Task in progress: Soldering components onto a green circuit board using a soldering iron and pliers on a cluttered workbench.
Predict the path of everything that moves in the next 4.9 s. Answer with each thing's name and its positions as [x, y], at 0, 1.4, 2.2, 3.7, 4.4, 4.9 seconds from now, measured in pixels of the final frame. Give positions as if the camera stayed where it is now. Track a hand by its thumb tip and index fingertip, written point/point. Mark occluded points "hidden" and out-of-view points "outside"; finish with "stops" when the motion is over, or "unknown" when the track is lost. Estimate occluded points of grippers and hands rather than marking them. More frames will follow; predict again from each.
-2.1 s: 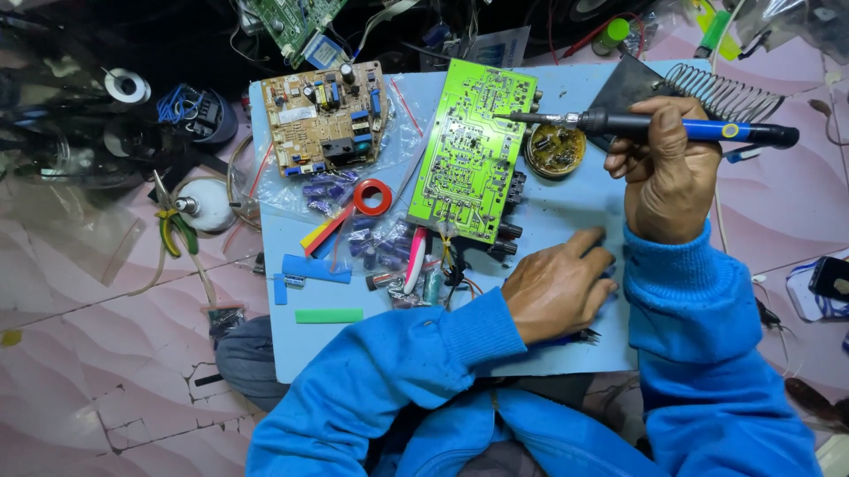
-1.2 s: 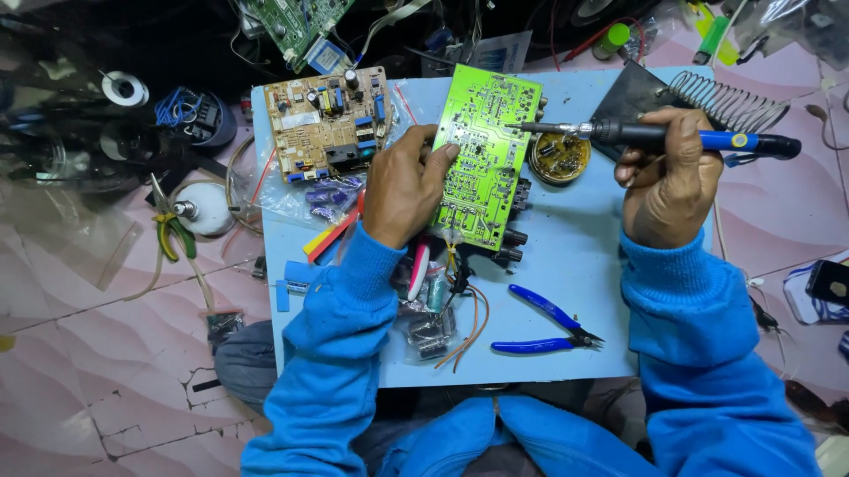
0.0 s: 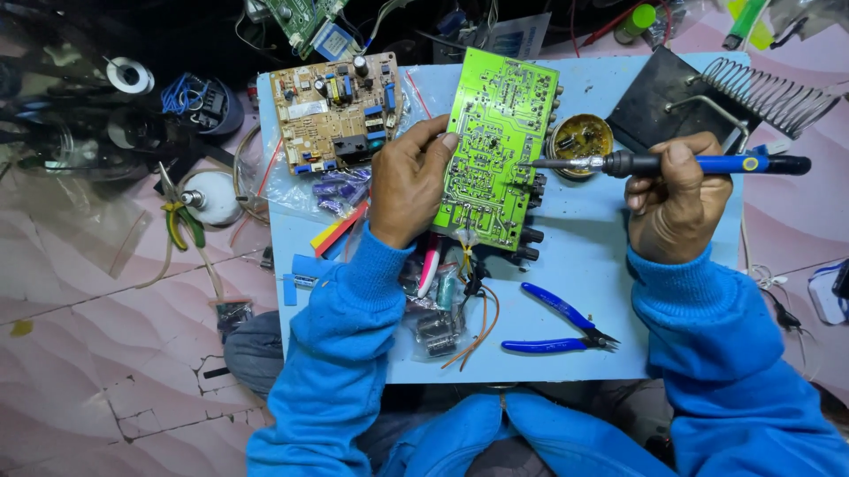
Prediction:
blue and black soldering iron: [666, 164] [650, 181] stops
right hand: [681, 146]/[669, 155] [671, 165]/[652, 175] [663, 168]/[644, 170] [658, 176]/[641, 172] stops

